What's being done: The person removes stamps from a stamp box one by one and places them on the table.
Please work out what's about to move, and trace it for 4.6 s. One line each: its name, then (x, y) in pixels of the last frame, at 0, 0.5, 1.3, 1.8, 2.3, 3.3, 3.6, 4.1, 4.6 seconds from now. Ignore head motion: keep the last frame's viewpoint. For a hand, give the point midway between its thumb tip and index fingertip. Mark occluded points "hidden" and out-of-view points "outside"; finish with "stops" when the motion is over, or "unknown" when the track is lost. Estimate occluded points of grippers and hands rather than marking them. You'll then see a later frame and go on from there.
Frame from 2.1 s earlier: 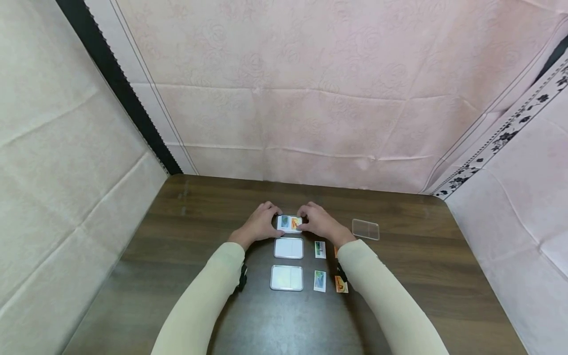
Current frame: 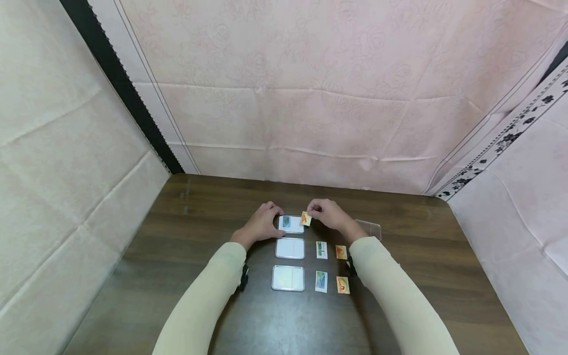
orange postage stamp: (305, 219) (319, 218) (339, 224) (339, 226) (339, 226) hidden hidden hidden (340, 226)
right hand: (307, 213) (320, 212) (339, 218) (339, 222) (339, 221) (318, 214) (307, 215) (295, 215) (290, 219)

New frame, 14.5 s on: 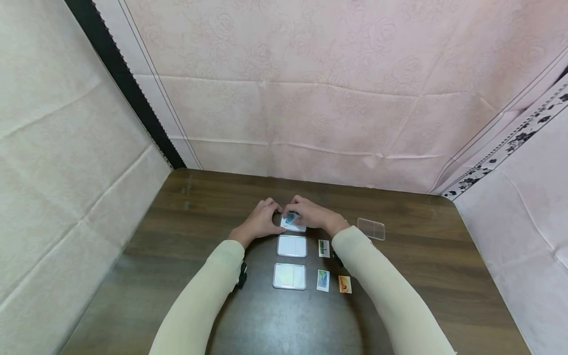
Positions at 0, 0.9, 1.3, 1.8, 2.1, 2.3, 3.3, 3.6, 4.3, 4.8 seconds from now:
blue and white postage stamp: (290, 217) (292, 218) (292, 217) (291, 217) (292, 218) (292, 218) (321, 222) stops
right hand: (286, 221) (288, 219) (289, 216) (290, 216) (291, 214) (291, 214) (318, 216) (320, 217) (316, 218) (324, 210)

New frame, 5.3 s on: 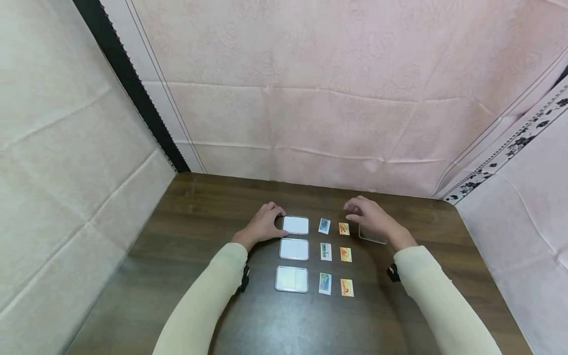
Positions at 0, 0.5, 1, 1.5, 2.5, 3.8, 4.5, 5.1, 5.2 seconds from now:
clear plastic stamp box lid: (373, 233) (373, 233) (373, 232) (372, 232) (366, 231) (324, 219) (306, 220) (298, 223) (297, 223)
right hand: (344, 213) (361, 219) (372, 228) (373, 233) (366, 233) (325, 221) (307, 222) (299, 224) (299, 224)

